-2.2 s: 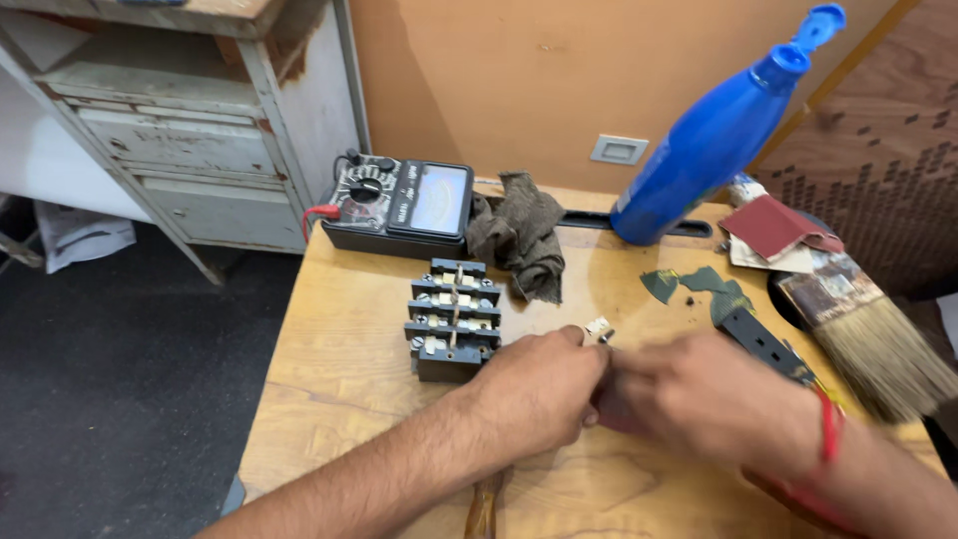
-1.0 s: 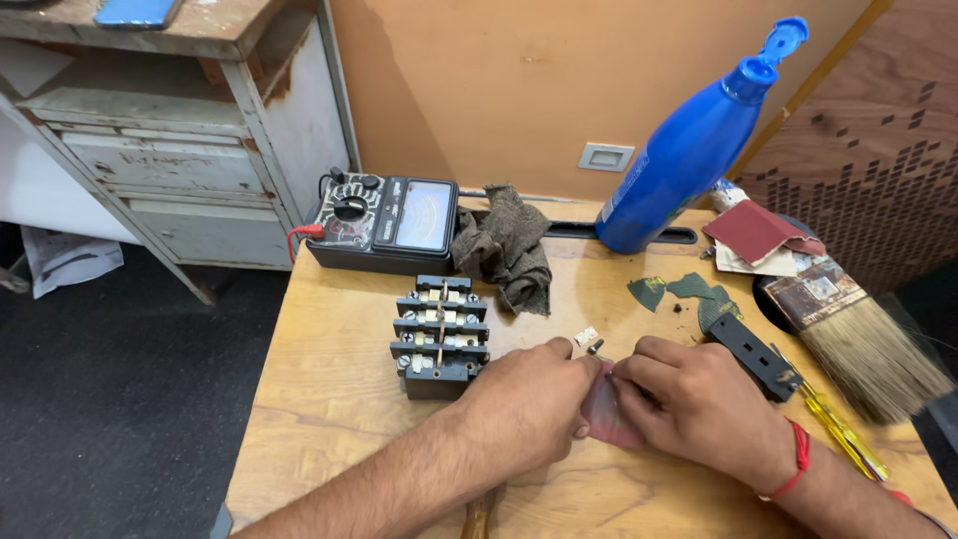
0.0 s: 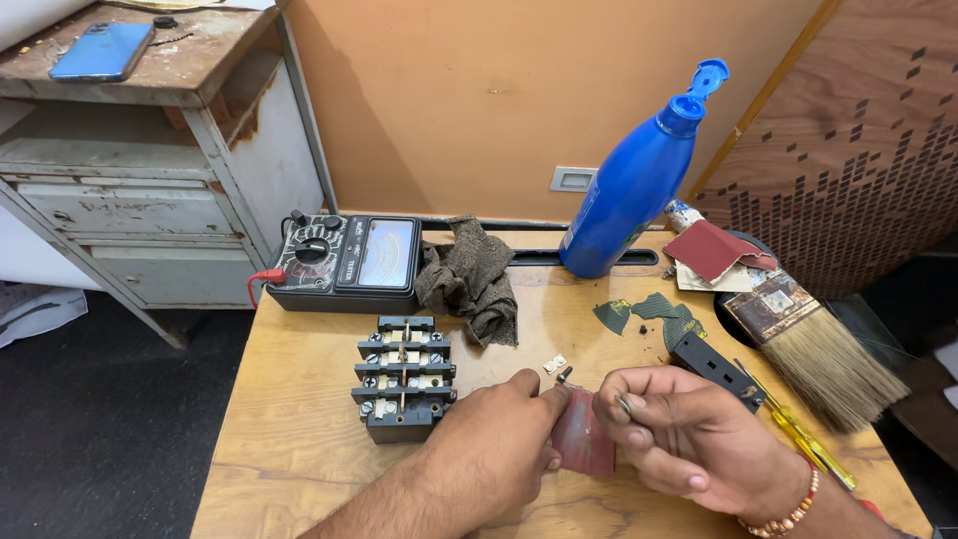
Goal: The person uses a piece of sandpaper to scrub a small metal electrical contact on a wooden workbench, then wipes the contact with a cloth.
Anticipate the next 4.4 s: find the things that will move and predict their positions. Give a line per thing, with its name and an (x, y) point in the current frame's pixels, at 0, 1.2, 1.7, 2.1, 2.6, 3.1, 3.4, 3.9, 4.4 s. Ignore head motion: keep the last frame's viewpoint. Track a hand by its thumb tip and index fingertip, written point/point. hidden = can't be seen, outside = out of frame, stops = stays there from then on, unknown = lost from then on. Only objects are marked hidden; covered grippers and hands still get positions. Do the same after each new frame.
small worn red sandpaper piece: (584, 434) (588, 396) (569, 410) (582, 421) (586, 427) (582, 425) (587, 422) (580, 422) (568, 421)
left hand: (553, 467)/(556, 404) (549, 449)/(557, 399) (558, 448)/(552, 390) stops
right hand: (641, 399)/(632, 423) (591, 479)/(585, 459) (578, 429)/(587, 416) (589, 407)/(597, 397) (585, 403)/(592, 397) (588, 409)/(592, 403) (593, 404)/(600, 400) (585, 406)/(598, 405) (581, 430)/(593, 416)

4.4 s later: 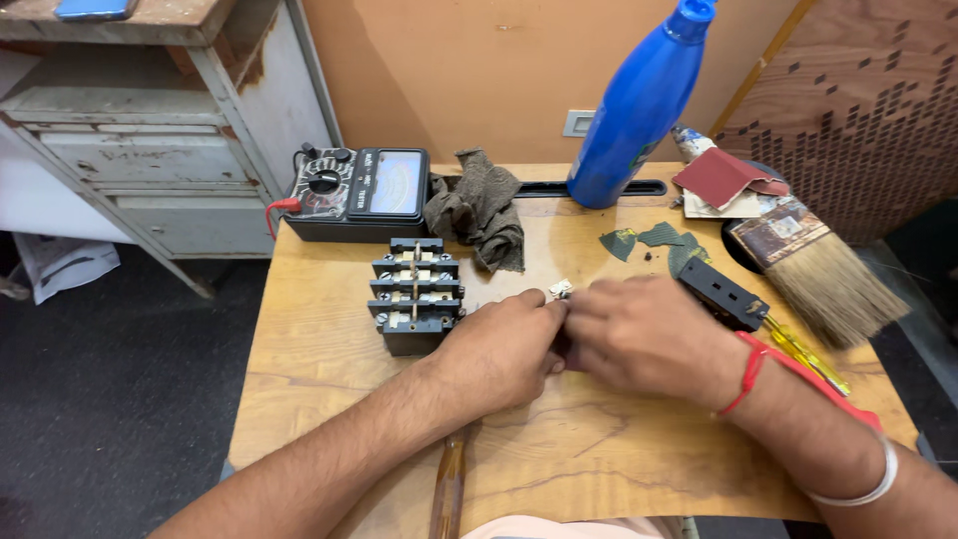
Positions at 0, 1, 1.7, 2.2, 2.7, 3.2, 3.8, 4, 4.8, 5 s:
small worn red sandpaper piece: (566, 344) (571, 334) (591, 336) (596, 342) (586, 338) (575, 340) (559, 332) (579, 338) (606, 370) (607, 371)
small metal electrical contact: hidden hidden (623, 288) (615, 304) (591, 302) (590, 300) (589, 298) (589, 297) (631, 320) (621, 321)
left hand: (558, 369)/(546, 334) (557, 372)/(546, 344) (574, 341)/(566, 329) (606, 317)/(601, 309) (574, 328)/(564, 314) (545, 361)/(544, 329) (530, 364)/(533, 345) (542, 369)/(538, 349) (611, 333)/(605, 326) (612, 338)/(604, 329)
right hand: (578, 352)/(589, 338) (596, 358)/(587, 353) (636, 285)/(629, 303) (631, 298)/(617, 315) (601, 302)/(601, 311) (585, 337)/(588, 318) (571, 357)/(576, 340) (598, 295)/(605, 290) (641, 306)/(636, 332) (632, 318)/(631, 332)

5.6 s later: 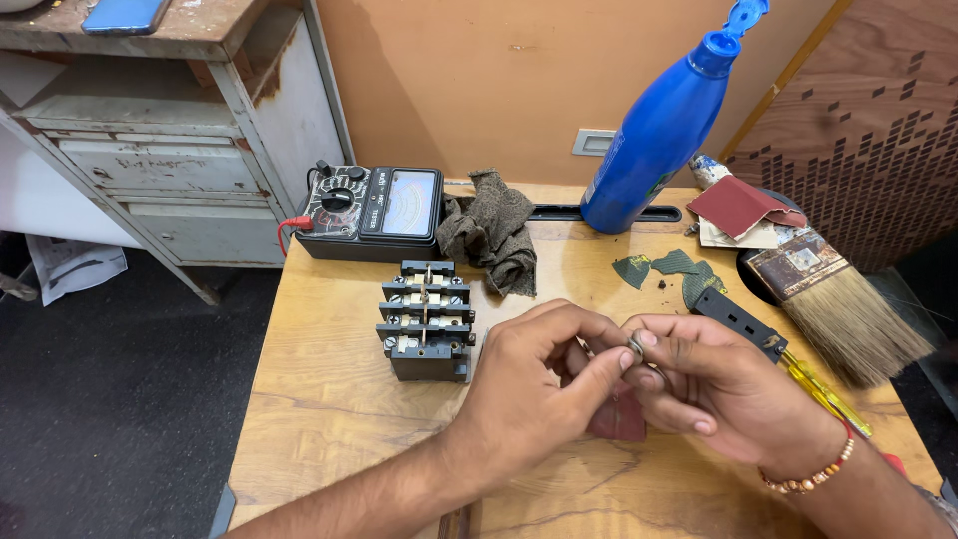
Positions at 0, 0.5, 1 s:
small worn red sandpaper piece: (617, 412) (616, 404) (646, 403)
right hand: (648, 333)/(636, 366) (641, 362)/(630, 339) (653, 362)/(654, 335)

